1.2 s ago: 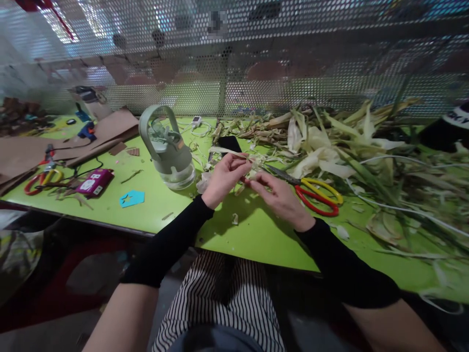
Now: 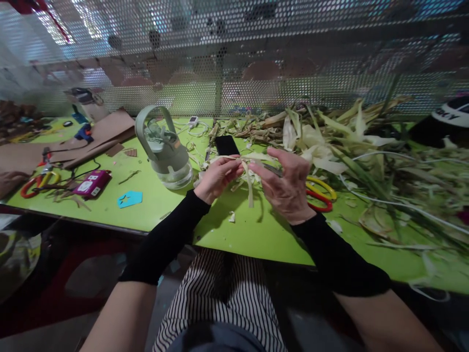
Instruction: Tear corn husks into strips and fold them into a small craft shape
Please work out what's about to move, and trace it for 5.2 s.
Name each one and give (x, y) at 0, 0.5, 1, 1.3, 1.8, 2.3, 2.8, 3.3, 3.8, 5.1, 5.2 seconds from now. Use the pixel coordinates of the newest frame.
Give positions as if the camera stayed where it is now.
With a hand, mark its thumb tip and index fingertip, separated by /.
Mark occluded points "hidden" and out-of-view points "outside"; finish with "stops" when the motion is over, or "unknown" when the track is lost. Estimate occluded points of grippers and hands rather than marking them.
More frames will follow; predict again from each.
folded corn husk strips: (245, 163) (249, 166) (256, 167) (251, 168) (248, 169) (254, 174) (254, 178) (250, 172) (251, 175) (260, 180) (259, 184)
left hand: (241, 161)/(240, 158) (253, 174)/(252, 168) (257, 172)/(253, 168) (248, 170)/(247, 167) (247, 179)/(246, 177) (257, 180)/(249, 182) (256, 186)/(254, 186) (259, 177)/(248, 178) (252, 184)/(249, 184) (259, 177)/(258, 178) (256, 179)/(258, 180)
right hand: (260, 173)/(247, 165) (255, 172)/(249, 170) (256, 166)/(254, 166) (253, 170)/(256, 174) (252, 175)/(250, 175) (264, 167)/(259, 166) (254, 175)/(250, 175) (255, 172)/(252, 172) (253, 174)/(249, 175) (260, 168)/(261, 155) (258, 172)/(255, 171)

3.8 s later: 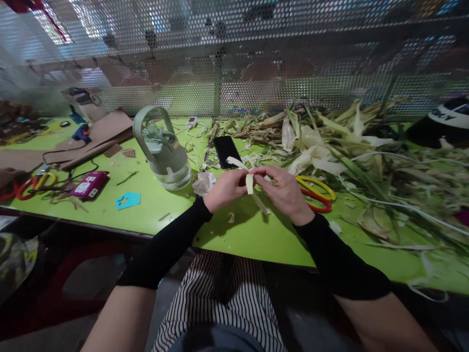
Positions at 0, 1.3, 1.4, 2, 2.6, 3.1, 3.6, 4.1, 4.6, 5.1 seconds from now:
folded corn husk strips: (251, 176) (259, 181) (259, 185) (260, 180) (258, 181) (260, 181) (258, 179) (256, 179) (256, 182) (257, 170)
left hand: (251, 185)/(249, 185) (258, 178)/(258, 179) (256, 180)/(258, 181) (264, 182)/(258, 182) (261, 183)/(258, 182) (258, 182)/(261, 176) (258, 175)/(263, 174) (256, 175)/(260, 174) (257, 177)/(261, 175) (251, 169)/(252, 164)
right hand: (252, 175)/(248, 176) (259, 169)/(261, 155) (258, 173)/(254, 172) (258, 174)/(252, 174) (256, 175)/(254, 175) (264, 176)/(263, 180) (262, 176)/(266, 183) (259, 175)/(257, 179) (256, 175)/(259, 175) (250, 174)/(250, 168)

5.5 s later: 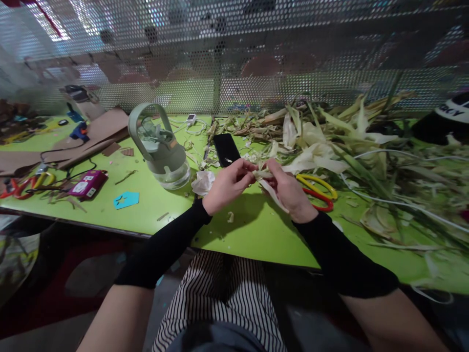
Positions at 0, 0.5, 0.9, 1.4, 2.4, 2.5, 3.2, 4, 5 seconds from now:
folded corn husk strips: (261, 176) (262, 177) (260, 172) (261, 172) (258, 168) (261, 167) (253, 169) (256, 172) (263, 185)
left hand: (255, 174)/(254, 172) (255, 175)/(252, 176) (253, 172)/(252, 173) (248, 171)/(245, 173) (260, 163)/(254, 179) (263, 163)/(260, 178) (258, 173)/(257, 169) (256, 175)/(254, 181) (270, 188)/(258, 193)
right hand: (266, 155)/(261, 175) (261, 157)/(256, 169) (267, 150)/(260, 174) (280, 147)/(280, 158) (264, 160)/(257, 166) (269, 159)/(261, 165) (257, 169)/(261, 170) (265, 162)/(268, 174) (257, 171)/(259, 171)

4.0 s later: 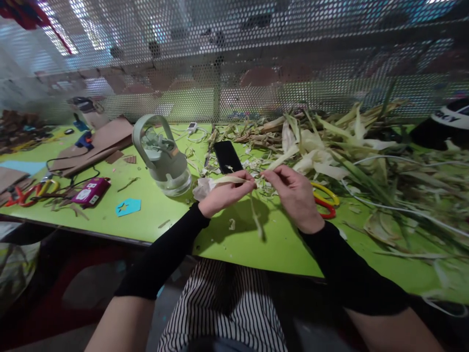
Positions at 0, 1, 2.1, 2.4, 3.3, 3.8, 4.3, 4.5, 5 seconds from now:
folded corn husk strips: (256, 179) (263, 191) (256, 176) (257, 177) (262, 174) (256, 177) (254, 175) (258, 176) (256, 181)
left hand: (255, 182)/(253, 188) (270, 195)/(258, 200) (251, 172)/(254, 183) (260, 181)/(259, 180) (256, 177)/(257, 177) (254, 173)/(250, 179) (252, 171)/(246, 176) (257, 173)/(253, 176) (259, 182)/(255, 180)
right hand: (264, 169)/(267, 181) (256, 178)/(258, 178) (266, 166)/(258, 172) (262, 167)/(256, 176) (267, 166)/(266, 172) (253, 181)/(254, 177) (252, 179)/(257, 180) (262, 170)/(260, 175) (257, 172)/(255, 178)

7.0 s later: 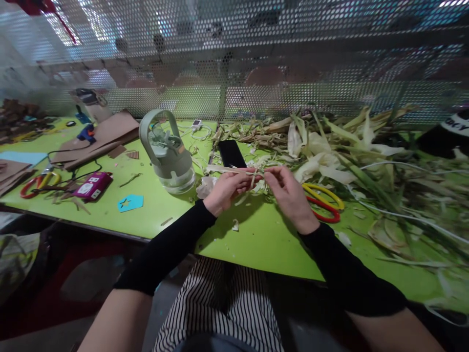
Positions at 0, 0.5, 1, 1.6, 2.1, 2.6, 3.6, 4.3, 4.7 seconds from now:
left hand: (253, 175)/(256, 170) (254, 172)/(254, 171) (266, 182)/(262, 180) (262, 187)/(256, 183) (270, 185)/(260, 187) (260, 176)/(250, 176) (253, 171)/(246, 173) (257, 170)/(250, 173) (257, 169)/(251, 172)
right hand: (265, 172)/(266, 174) (257, 182)/(247, 180) (261, 173)/(263, 177) (261, 180)/(260, 181) (262, 178)/(261, 177) (260, 180)/(259, 173) (262, 178)/(268, 166) (265, 173)/(273, 177) (262, 174)/(262, 174)

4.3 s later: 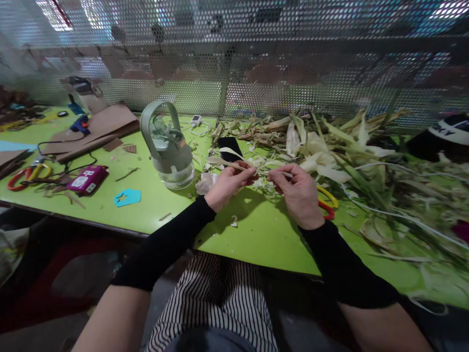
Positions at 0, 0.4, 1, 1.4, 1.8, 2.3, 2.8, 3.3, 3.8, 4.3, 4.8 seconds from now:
folded corn husk strips: (259, 172) (261, 171) (257, 176) (262, 174) (263, 173) (256, 178) (255, 181) (263, 177) (255, 177) (258, 177) (255, 174)
left hand: (258, 167)/(251, 170) (258, 166)/(251, 169) (265, 184)/(257, 187) (263, 175)/(258, 177) (265, 177)/(260, 181) (269, 184)/(262, 190) (265, 188)/(264, 199) (264, 177)/(259, 178) (260, 185)/(259, 180) (259, 185)/(260, 180) (267, 184)/(265, 183)
right hand: (267, 170)/(273, 174) (263, 171)/(262, 172) (259, 177)/(259, 177) (269, 169)/(271, 170) (268, 172)/(268, 172) (259, 179)/(258, 180) (258, 178)/(259, 180) (270, 175)/(271, 185) (262, 178)/(264, 183) (266, 176)/(268, 183) (261, 178)/(261, 179)

